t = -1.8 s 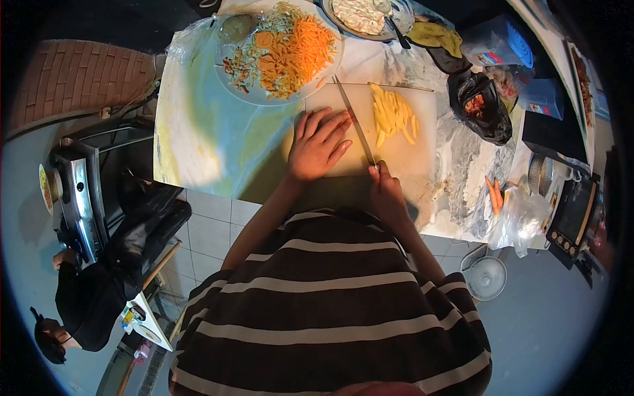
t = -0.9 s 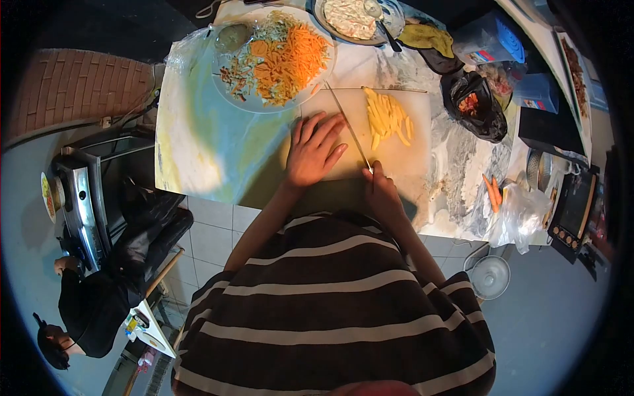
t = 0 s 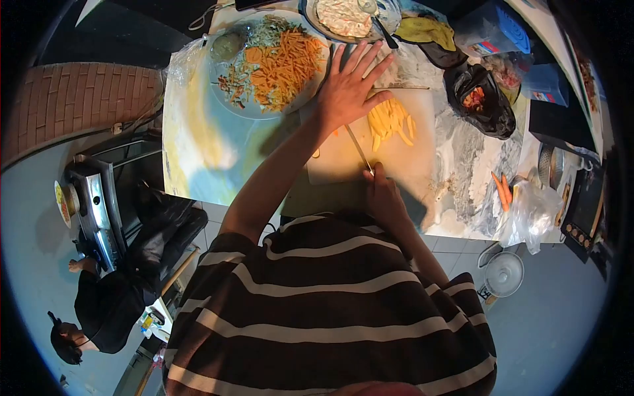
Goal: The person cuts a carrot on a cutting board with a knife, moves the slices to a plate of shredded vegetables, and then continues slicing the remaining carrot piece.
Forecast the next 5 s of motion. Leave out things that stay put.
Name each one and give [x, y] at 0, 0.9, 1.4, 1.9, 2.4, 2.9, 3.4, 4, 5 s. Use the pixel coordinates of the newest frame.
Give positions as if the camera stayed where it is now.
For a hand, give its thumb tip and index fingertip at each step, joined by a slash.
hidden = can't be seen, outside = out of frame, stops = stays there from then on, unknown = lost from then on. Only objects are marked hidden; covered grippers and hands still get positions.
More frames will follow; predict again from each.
kitchen knife: [358, 146] [354, 143] [363, 155] [377, 157] [391, 158] [399, 158] [404, 161] [389, 161] [354, 156]
left hand: [392, 94]/[392, 55] [325, 151]/[324, 134] [321, 139]/[312, 123] [346, 121]/[348, 102] [344, 129]/[348, 123] [336, 128]/[343, 123] [347, 126]/[361, 120] [288, 57]/[289, 50] [334, 155]/[332, 135]
right hand: [366, 172]/[374, 170] [364, 172]/[371, 172] [374, 174]/[368, 190] unknown

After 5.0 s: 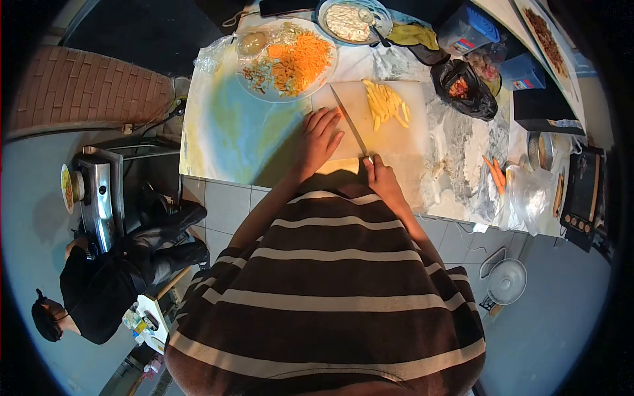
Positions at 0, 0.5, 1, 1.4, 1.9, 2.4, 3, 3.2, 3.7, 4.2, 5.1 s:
small carrot piece: [338, 113] [339, 112] [339, 113] [339, 113] [339, 113] [338, 113] [340, 111] [345, 106] stops
right hand: [366, 158]/[372, 160] [365, 159]/[372, 160] [362, 158]/[369, 159] [363, 159]/[372, 159] [363, 158]/[369, 157] [357, 158]/[367, 158] [368, 153]/[374, 152] [369, 150]/[371, 153] [362, 153]/[363, 159] stops

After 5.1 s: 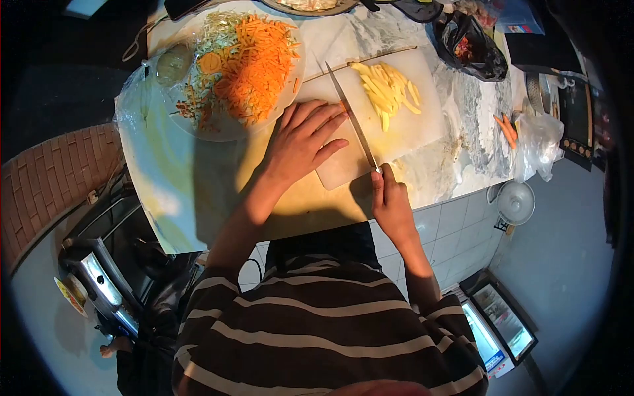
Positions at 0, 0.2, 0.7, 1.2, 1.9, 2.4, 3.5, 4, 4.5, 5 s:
kitchen knife: [360, 136] [361, 134] [359, 134] [359, 134] [356, 137] [357, 136] [352, 142] [357, 142] [354, 158] [374, 146]
small carrot piece: [343, 108] [344, 108] [344, 106] [343, 107] [334, 123] [330, 119] [337, 125] stops
left hand: [340, 139]/[345, 114] [339, 141]/[345, 113] [340, 140]/[345, 112] [337, 140]/[345, 112] [336, 135]/[334, 110] [331, 126]/[331, 105] [335, 130]/[334, 113] [333, 130]/[332, 112] [343, 114]/[340, 117] [332, 108]/[330, 103]
right hand: [374, 171]/[377, 173] [374, 171]/[377, 173] [372, 171]/[377, 174] [373, 172]/[377, 176] [367, 173]/[374, 174] [366, 171]/[373, 171] [361, 172]/[374, 171] [367, 166]/[361, 183] [370, 183]/[361, 208] [383, 169]/[379, 174]

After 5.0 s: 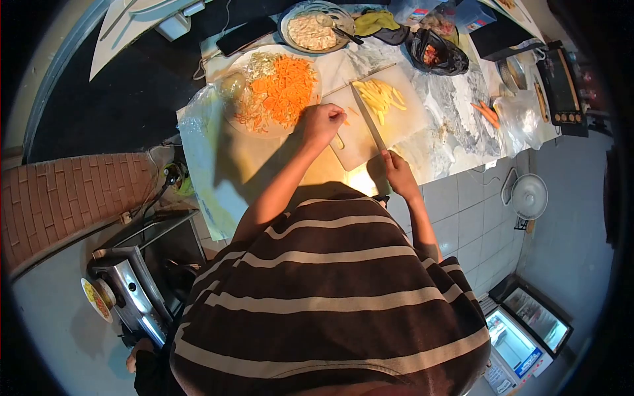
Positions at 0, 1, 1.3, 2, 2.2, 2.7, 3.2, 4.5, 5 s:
kitchen knife: [375, 135] [370, 148] [367, 147] [368, 147] [367, 146] [336, 119] [364, 127] [361, 146] [361, 147]
bunch of thin carrot strips: [353, 111] [353, 119] [352, 118] [351, 117] [349, 116] [302, 90] hidden hidden hidden
left hand: [343, 112]/[341, 109] [355, 135]/[349, 116] [356, 131]/[351, 113] [348, 125]/[340, 106] [347, 123]/[339, 105] [315, 108]/[306, 84] [312, 128]/[305, 110] [349, 149]/[344, 125] [349, 149]/[346, 124]
right hand: [384, 147]/[383, 156] [382, 162]/[383, 179] [378, 159]/[379, 176] [380, 158]/[381, 176] [379, 158]/[380, 174] [351, 130]/[356, 149] [374, 143]/[373, 158] [371, 164]/[373, 170] [372, 168]/[376, 171]

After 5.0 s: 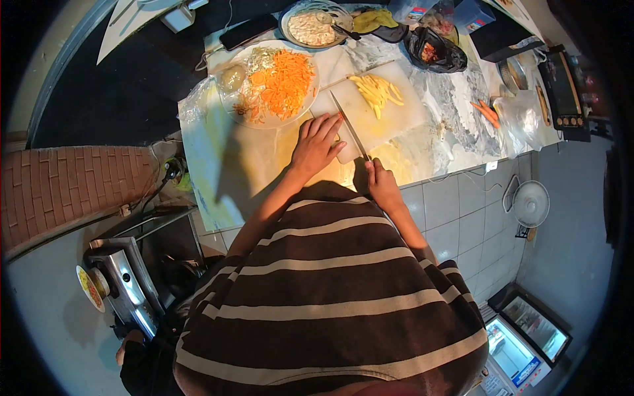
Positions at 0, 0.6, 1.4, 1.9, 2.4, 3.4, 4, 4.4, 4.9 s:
kitchen knife: [357, 140] [355, 139] [360, 137] [369, 136] [364, 139] [364, 131] stops
small carrot piece: [341, 116] [341, 115] [338, 114] [342, 110] [342, 111] [342, 99] stops
right hand: [367, 161]/[371, 165] [366, 161]/[371, 163] [373, 152]/[368, 158] [381, 153]/[378, 169] [375, 156]/[373, 161] [375, 149]/[376, 161] stops

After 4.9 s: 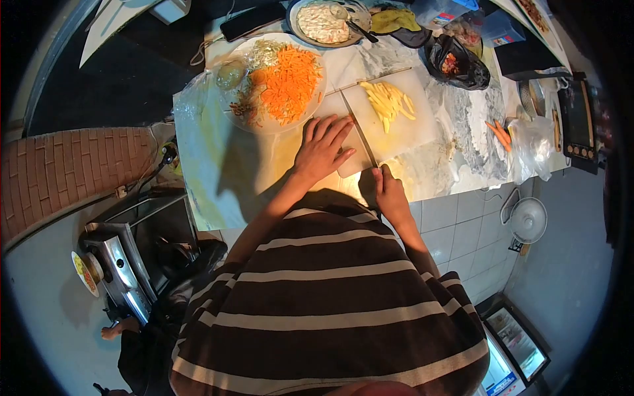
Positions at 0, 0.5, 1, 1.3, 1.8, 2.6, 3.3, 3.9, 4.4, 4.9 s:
kitchen knife: [366, 145] [366, 145] [368, 145] [369, 146] [369, 143] [369, 143] [366, 147] [345, 157] [343, 159] [338, 159]
small carrot piece: [351, 120] [354, 119] [353, 120] [357, 121] [357, 121] [322, 161] [322, 161] [322, 161] [304, 169] [298, 167]
left hand: [353, 148]/[349, 121] [354, 148]/[350, 121] [353, 148]/[350, 120] [353, 147]/[350, 120] [352, 147]/[349, 122] [327, 151]/[334, 131] [307, 154]/[315, 135] [304, 159]/[309, 138] [320, 161]/[315, 138] [320, 162]/[315, 138]

